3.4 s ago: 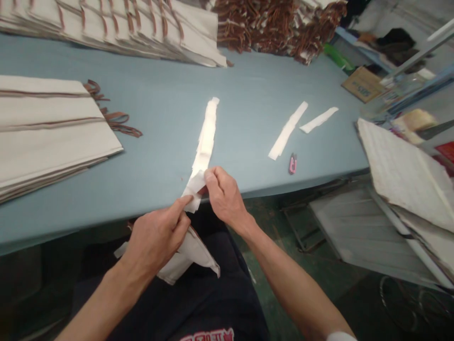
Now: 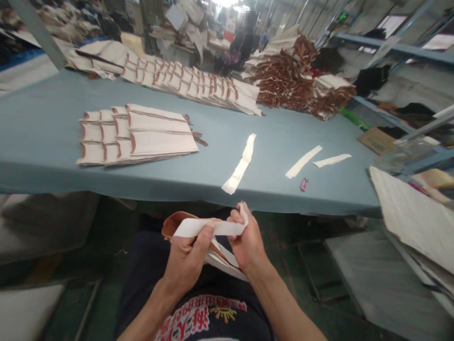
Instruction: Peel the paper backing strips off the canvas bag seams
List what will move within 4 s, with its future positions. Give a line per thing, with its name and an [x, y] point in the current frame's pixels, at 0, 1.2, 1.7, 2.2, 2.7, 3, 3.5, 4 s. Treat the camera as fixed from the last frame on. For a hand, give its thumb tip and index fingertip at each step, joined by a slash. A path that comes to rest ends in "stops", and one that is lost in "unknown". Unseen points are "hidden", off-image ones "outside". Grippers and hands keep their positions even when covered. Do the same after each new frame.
cream canvas bag with brown lining: [211, 250] [188, 254] [187, 248] [187, 250] [184, 251] [181, 251] [181, 254] [185, 242]
white paper backing strip: [216, 228] [206, 238] [202, 241] [219, 237] [214, 238] stops
left hand: [211, 223]/[218, 224] [176, 249]/[168, 266] [182, 246]/[183, 254] [188, 232]/[188, 246] [186, 231]/[188, 243] [184, 230]/[190, 241] [183, 232]/[185, 245] [188, 238]/[187, 244]
right hand: [236, 199]/[238, 217] [207, 228]/[209, 244] [201, 236]/[207, 246] [198, 233]/[207, 245] [193, 231]/[202, 241] stops

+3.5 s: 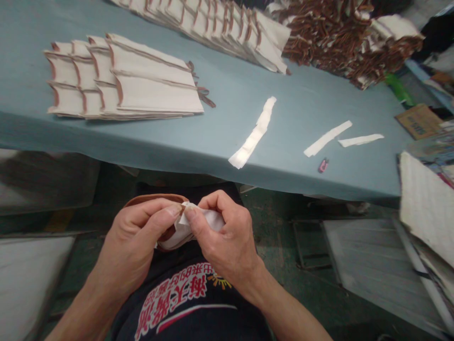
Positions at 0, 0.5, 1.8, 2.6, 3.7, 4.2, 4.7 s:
cream canvas bag with brown lining: [175, 233] [180, 219] [193, 242] [193, 258] [199, 258] [202, 260] [201, 263]
white paper backing strip: [213, 220] [213, 219] [197, 241] [196, 265] [193, 258] [197, 279] [205, 291]
left hand: [178, 207]/[182, 221] [185, 215]/[184, 221] [174, 222]/[179, 231] [163, 237]/[184, 235] [163, 235]/[188, 226] unknown
right hand: [186, 205]/[198, 220] [187, 207]/[200, 219] [184, 226]/[199, 231] [185, 234]/[185, 225] [186, 232]/[190, 237] [204, 260]/[200, 258] [217, 262]/[208, 265]

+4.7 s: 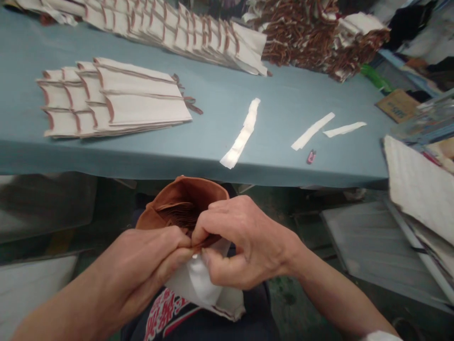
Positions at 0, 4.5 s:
left hand: [178, 255]/[180, 267] outside
right hand: [210, 252]/[202, 256] [172, 215]/[181, 217]

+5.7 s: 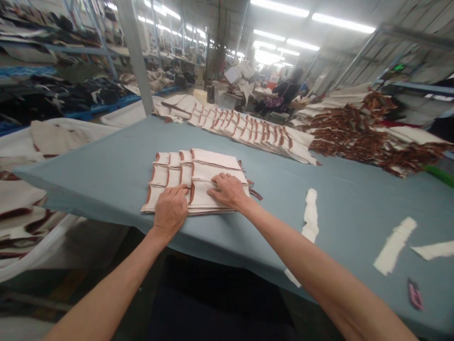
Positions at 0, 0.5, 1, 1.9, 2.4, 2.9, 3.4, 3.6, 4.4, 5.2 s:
cream canvas bag with brown lining: [215, 195] [222, 191] [294, 335] outside outside outside outside outside outside outside
left hand: [192, 197]/[190, 189] [190, 196]/[188, 187] [195, 193]/[190, 182] outside outside outside outside outside outside outside
right hand: [209, 192]/[213, 184] [226, 197]/[226, 199] [345, 281]/[338, 302] outside outside unknown

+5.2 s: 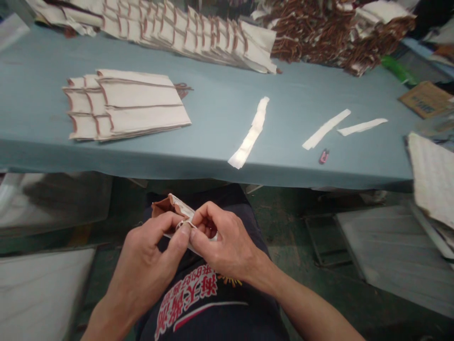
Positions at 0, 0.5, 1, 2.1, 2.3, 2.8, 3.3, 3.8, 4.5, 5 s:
cream canvas bag with brown lining: [186, 223] [176, 222] [181, 235] [211, 261] [209, 261] [205, 273] [202, 282] [192, 240] [211, 221] [228, 204]
left hand: [186, 225]/[189, 240] [169, 225]/[171, 250] [178, 222]/[187, 242] [184, 252]/[180, 276] [180, 247]/[178, 273] [178, 261]/[167, 297] [173, 255]/[174, 278] [182, 239]/[179, 265] [208, 215]/[208, 218] [216, 186]/[216, 198]
right hand: [184, 235]/[194, 231] [151, 258]/[187, 248] [179, 252]/[200, 242] [190, 254]/[184, 248] [189, 239]/[180, 241] [185, 250]/[186, 256] [182, 244]/[185, 250] [182, 234]/[187, 235] [222, 227]/[222, 230] [234, 169]/[237, 155]

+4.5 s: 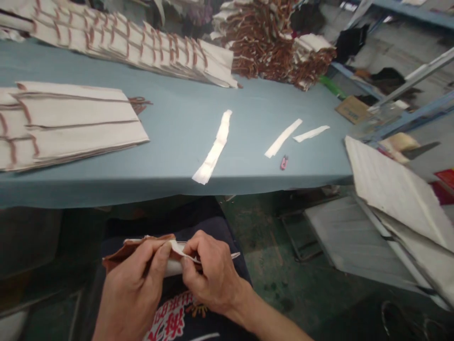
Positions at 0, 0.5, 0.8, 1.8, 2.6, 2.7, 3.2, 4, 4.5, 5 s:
cream canvas bag with brown lining: [170, 256] [193, 229] [193, 220] [198, 218] [189, 224] [187, 223] [187, 225] [197, 213] [199, 210] [194, 226]
white paper backing strip: [216, 149] [216, 149] [216, 149] [215, 155] [217, 151] [219, 147] [216, 139] [243, 99] [257, 77] [218, 107]
left hand: [165, 251]/[169, 252] [178, 211]/[179, 223] [180, 200]/[182, 211] [198, 183]/[199, 181] [203, 178]/[202, 174] [204, 178]/[202, 175] [205, 178]/[203, 176] [201, 182]/[201, 178] [200, 183]/[201, 180] [194, 185]/[197, 188]
right hand: [182, 261]/[182, 264] [200, 188]/[201, 174] [196, 183]/[199, 174] [219, 154]/[217, 163] [217, 152]/[217, 155] [217, 148]/[219, 153] [214, 134]/[216, 136] unknown

